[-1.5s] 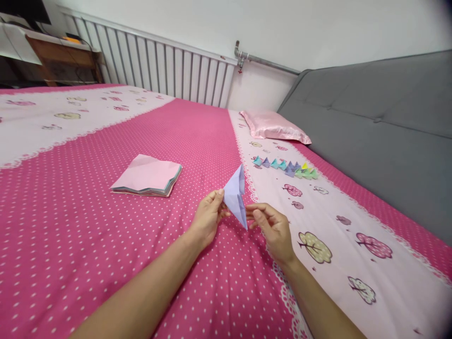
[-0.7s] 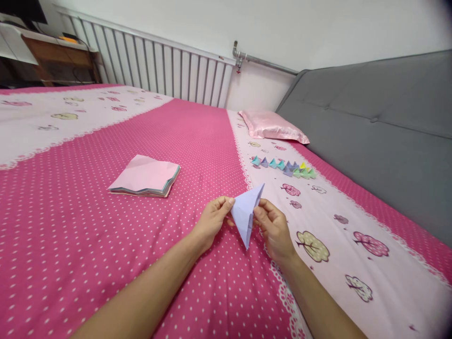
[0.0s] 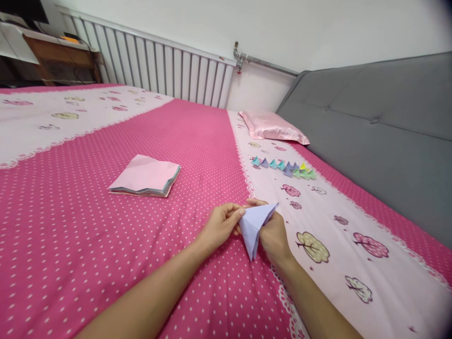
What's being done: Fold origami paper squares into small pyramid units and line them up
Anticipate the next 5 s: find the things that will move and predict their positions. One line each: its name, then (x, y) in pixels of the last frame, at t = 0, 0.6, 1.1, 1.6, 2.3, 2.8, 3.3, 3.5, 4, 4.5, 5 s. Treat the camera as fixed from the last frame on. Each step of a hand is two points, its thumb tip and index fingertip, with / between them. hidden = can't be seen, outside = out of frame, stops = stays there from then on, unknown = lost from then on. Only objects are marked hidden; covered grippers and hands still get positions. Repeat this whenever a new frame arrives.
folded lavender origami paper: (255, 224) (250, 224) (241, 222) (233, 223) (232, 225) (233, 224) (236, 222) stops
left hand: (248, 210)/(248, 217) (252, 221)/(260, 210) (232, 219)/(243, 211) (227, 227)/(233, 221) (222, 234)/(224, 216) (221, 234)/(222, 219) (224, 220)/(227, 218) (223, 221)/(230, 224) (219, 224)/(228, 225) (234, 227)/(229, 227) (228, 218)/(226, 220)
right hand: (242, 219)/(249, 202) (252, 220)/(245, 205) (251, 220)/(239, 210) (232, 252)/(230, 213) (230, 240)/(228, 213) (237, 252)/(236, 221) (248, 233)/(242, 220) (247, 233)/(242, 220) (248, 225)/(243, 219) (247, 221)/(242, 219) (247, 219)/(244, 216)

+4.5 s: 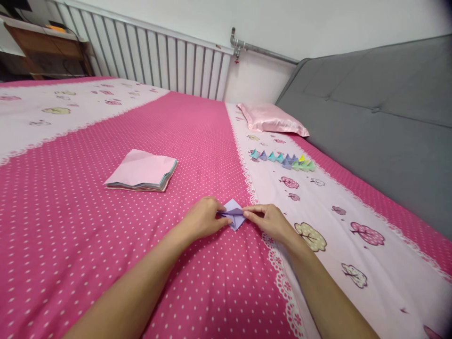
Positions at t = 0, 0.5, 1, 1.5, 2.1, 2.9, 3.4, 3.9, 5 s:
folded lavender origami paper: (234, 214) (234, 213) (234, 214) (234, 214) (234, 215) (237, 199) (237, 202) (236, 200) (240, 201)
left hand: (231, 219)/(227, 220) (226, 211)/(224, 213) (224, 210)/(230, 213) (224, 211)/(230, 211) (214, 213)/(229, 209) (234, 209)/(236, 208) (238, 210)/(238, 210) (238, 207)/(239, 207) (241, 204)/(238, 214)
right hand: (244, 213)/(240, 211) (244, 212)/(242, 209) (240, 211)/(239, 210) (241, 213)/(237, 209) (255, 220)/(236, 207) (246, 202)/(238, 201) (241, 208)/(242, 189) (244, 207)/(237, 202) (248, 203)/(252, 186)

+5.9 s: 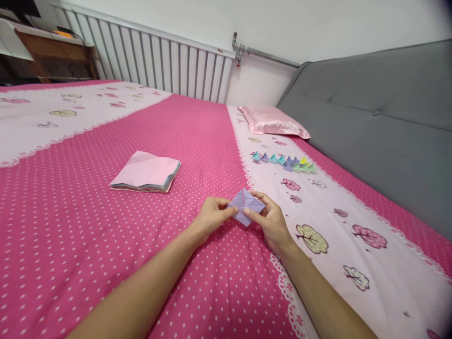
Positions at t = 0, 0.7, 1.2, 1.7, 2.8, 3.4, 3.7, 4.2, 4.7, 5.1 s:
folded lavender origami paper: (245, 205) (245, 210) (246, 204) (242, 204) (235, 202) (233, 203) (232, 201) (245, 207) (247, 215) (244, 215)
left hand: (240, 209)/(239, 217) (230, 215)/(232, 219) (256, 225)/(252, 217) (249, 215)/(250, 209) (248, 210)/(243, 203) (245, 209)/(241, 210) (243, 206)/(240, 205) (244, 205)/(247, 207) (243, 202)/(247, 204) (243, 202)/(246, 196)
right hand: (245, 210)/(249, 193) (245, 210)/(245, 198) (249, 205)/(251, 197) (257, 200)/(258, 192) (248, 210)/(241, 205) (248, 209)/(246, 208) (251, 205)/(245, 204) (249, 206)/(245, 200) (255, 205)/(245, 207) (245, 211)/(250, 207)

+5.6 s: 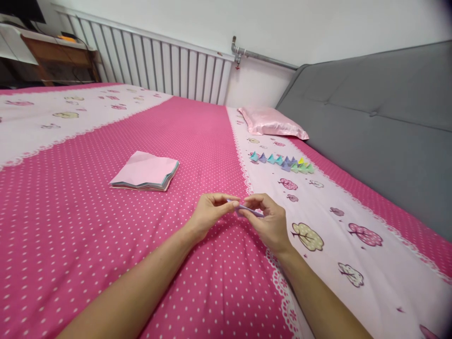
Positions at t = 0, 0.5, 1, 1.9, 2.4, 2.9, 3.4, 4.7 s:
folded lavender origami paper: (246, 209) (252, 208) (245, 208) (243, 208) (239, 205) (236, 203) (236, 200) (240, 210)
left hand: (239, 203)/(240, 201) (239, 207)/(243, 202) (242, 208)/(247, 206) (239, 210)/(242, 208) (246, 213)/(245, 211) (236, 199)/(236, 200) (235, 198)/(234, 198) (239, 209)/(244, 198)

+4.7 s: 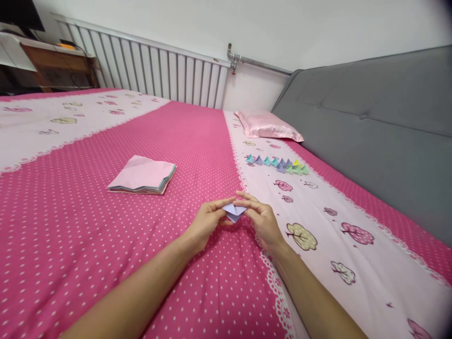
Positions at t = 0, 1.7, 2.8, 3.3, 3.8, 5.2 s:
folded lavender origami paper: (234, 212) (229, 221) (228, 219) (228, 219) (228, 221) (231, 211)
left hand: (234, 211)/(239, 200) (222, 227)/(220, 233) (220, 216)/(220, 222) (219, 216)/(222, 215) (218, 218)/(222, 216) (229, 214)/(233, 218)
right hand: (245, 210)/(235, 202) (236, 227)/(232, 230) (236, 217)/(233, 220) (233, 217)/(230, 216) (235, 219)/(229, 216) (233, 213)/(231, 208)

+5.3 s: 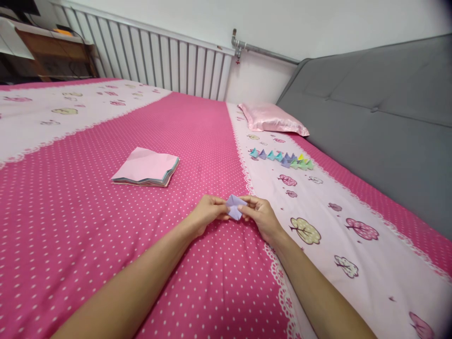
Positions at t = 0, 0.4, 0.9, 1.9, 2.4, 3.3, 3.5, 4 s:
folded lavender origami paper: (235, 207) (236, 210) (236, 200) (237, 207) (233, 205) (237, 198) (237, 199) (234, 204)
left hand: (233, 211)/(236, 213) (233, 207)/(237, 207) (241, 205)/(236, 195) (243, 207)/(240, 206) (240, 204)/(235, 207) (239, 200)/(240, 197) (238, 201)/(241, 198) (240, 204)/(241, 204)
right hand: (238, 207)/(235, 200) (246, 205)/(240, 204) (239, 205)/(245, 195) (244, 200)/(241, 199) (242, 202)/(237, 198) (246, 202)/(245, 193) (247, 200)/(244, 194) (243, 204)/(241, 201)

